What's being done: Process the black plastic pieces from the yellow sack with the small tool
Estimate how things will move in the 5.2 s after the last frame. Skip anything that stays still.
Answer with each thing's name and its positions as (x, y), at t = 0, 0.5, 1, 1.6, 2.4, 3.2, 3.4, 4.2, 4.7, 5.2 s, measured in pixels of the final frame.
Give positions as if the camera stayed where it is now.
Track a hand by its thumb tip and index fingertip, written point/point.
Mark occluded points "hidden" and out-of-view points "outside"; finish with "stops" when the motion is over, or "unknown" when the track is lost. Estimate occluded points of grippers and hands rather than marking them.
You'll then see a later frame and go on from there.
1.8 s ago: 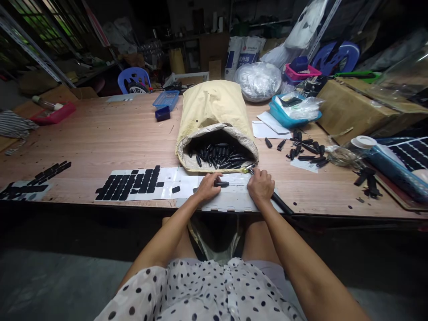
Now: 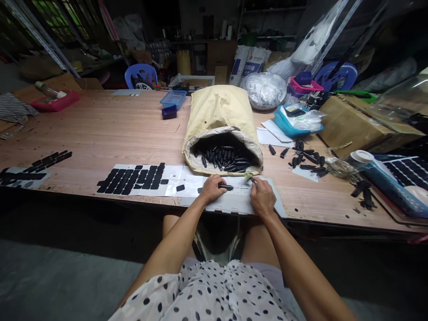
small torch tool with yellow-green tip: (253, 181) (253, 178) (253, 177) (252, 178) (253, 179) (235, 188) (235, 187) (247, 185) (254, 177) (253, 178)
black plastic piece: (226, 187) (239, 222) hidden hidden hidden hidden hidden hidden hidden hidden
black plastic piece: hidden hidden (203, 161) (204, 159) (225, 186) (225, 186) (225, 187) (227, 186) (226, 186) (218, 235)
left hand: (225, 190)/(226, 187) (236, 224)/(235, 220) unknown
right hand: (254, 185)/(250, 178) (256, 183)/(255, 179) (255, 183)/(254, 179) (254, 184)/(254, 179) (254, 183)/(254, 178) (237, 191)/(232, 186) (238, 190)/(231, 185) (247, 189)/(242, 183) (256, 183)/(255, 178) (255, 182)/(255, 178)

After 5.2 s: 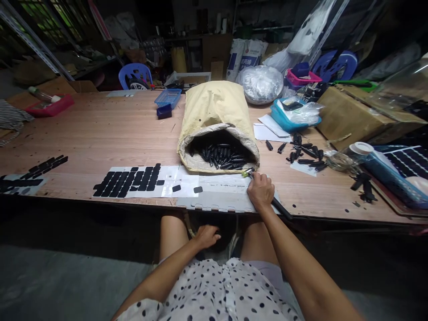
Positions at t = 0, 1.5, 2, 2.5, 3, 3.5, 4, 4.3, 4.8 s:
small torch tool with yellow-green tip: (250, 175) (250, 175) (251, 175) (233, 182) (234, 186) (253, 176) stops
black plastic piece: hidden (222, 183) (222, 183) (224, 186) (225, 185) (225, 186) (236, 214) hidden hidden
left hand: (218, 238)/(221, 235) (219, 187)/(221, 184) (220, 187)/(221, 183) (222, 188)/(224, 184) (222, 187)/(226, 184) (223, 188)/(224, 185) (230, 216)/(232, 214) (217, 231)/(220, 227) (223, 198)/(221, 202)
right hand: (253, 179)/(253, 175) (252, 179)/(252, 175) (253, 179)/(252, 175) (237, 186)/(231, 180) (236, 191)/(229, 186) (255, 180)/(250, 175) (254, 179)/(253, 175) stops

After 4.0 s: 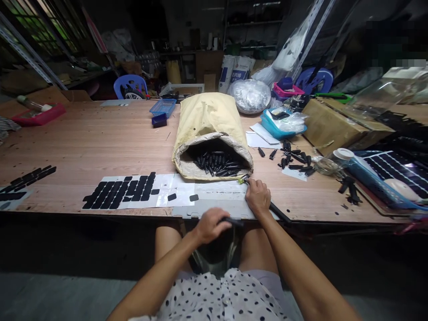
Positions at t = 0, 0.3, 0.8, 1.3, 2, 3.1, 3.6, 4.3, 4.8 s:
small torch tool with yellow-green tip: (246, 181) (246, 181) (245, 181) (246, 181) (246, 181) (232, 195) (247, 179) stops
black plastic piece: hidden hidden hidden (199, 163) (221, 192) (221, 194) (222, 194) (220, 243) hidden
left hand: (227, 224)/(229, 222) (214, 241)/(217, 237) (219, 206)/(218, 210) (198, 162)/(197, 162) (219, 195)/(220, 191) (220, 196)/(221, 193) (223, 197)/(223, 194) (222, 248)/(223, 244) (221, 238)/(224, 236)
right hand: (249, 186)/(248, 181) (249, 186)/(248, 181) (250, 186)/(249, 182) (249, 186)/(248, 182) (249, 186)/(248, 181) (236, 198)/(230, 192) (250, 183)/(247, 179) stops

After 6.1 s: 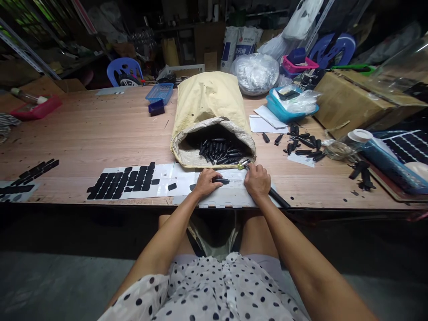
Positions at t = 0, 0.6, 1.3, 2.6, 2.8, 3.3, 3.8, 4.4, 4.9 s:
small torch tool with yellow-green tip: (246, 167) (231, 177) (243, 174) (250, 168) (249, 168) (248, 168) (249, 167) (239, 175) (232, 179)
black plastic piece: hidden hidden hidden hidden hidden (201, 153) (222, 179) stops
left hand: (221, 183)/(222, 179) (222, 183)/(223, 180) (222, 183)/(223, 180) (215, 232)/(217, 227) (224, 226)/(226, 223) (200, 152)/(199, 153) (218, 182)/(220, 179) (221, 184)/(223, 179) (222, 183)/(225, 180)
right hand: (248, 172)/(248, 166) (233, 180)/(228, 175) (244, 179)/(240, 174) (252, 172)/(252, 168) (252, 172)/(251, 169) (251, 173)/(251, 168) (251, 172)/(251, 168) (240, 177)/(235, 172) (233, 183)/(228, 179)

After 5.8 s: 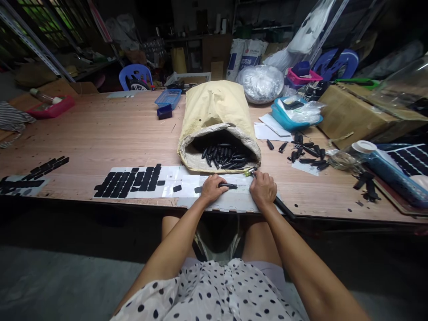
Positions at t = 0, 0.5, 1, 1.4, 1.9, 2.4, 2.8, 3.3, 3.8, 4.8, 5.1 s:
small torch tool with yellow-green tip: (253, 174) (252, 173) (251, 174) (252, 174) (252, 174) (251, 174) (252, 174) (246, 177) (229, 187) (244, 186) (244, 187)
black plastic piece: (228, 185) (239, 231) hidden hidden hidden hidden hidden hidden hidden hidden hidden
black plastic piece: (204, 153) (204, 153) (204, 153) (204, 153) (205, 154) (225, 183) (225, 183) (228, 185) (224, 186) (227, 185) (229, 187)
left hand: (226, 188)/(226, 185) (234, 230)/(235, 226) unknown
right hand: (255, 178)/(253, 174) (254, 178)/(254, 174) (254, 178)/(254, 174) (254, 178)/(254, 175) (253, 179)/(254, 175) (253, 178)/(253, 174) (253, 178)/(253, 174) (247, 180)/(242, 176) (233, 189)/(228, 184) (243, 189)/(240, 185) (243, 190)/(240, 186)

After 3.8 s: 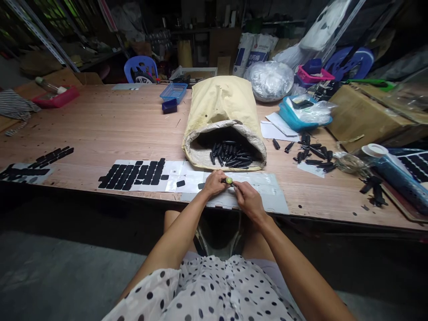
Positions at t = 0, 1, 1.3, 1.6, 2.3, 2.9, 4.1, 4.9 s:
small torch tool with yellow-green tip: (233, 184) (248, 184) (248, 184) (245, 185) (245, 185) (242, 181) (259, 173) (256, 171)
left hand: (228, 185)/(231, 183) (223, 184)/(231, 180) (226, 180)/(230, 181) (227, 184)/(230, 183) (227, 186)/(231, 182) (231, 186)/(232, 183) (231, 184)/(230, 183) (217, 235)/(220, 228)
right hand: (237, 186)/(231, 182) (247, 187)/(244, 183) (247, 188)/(244, 183) (245, 189)/(242, 185) (245, 188)/(241, 184) (242, 185)/(238, 179) (262, 177)/(258, 172) (259, 176)/(257, 172)

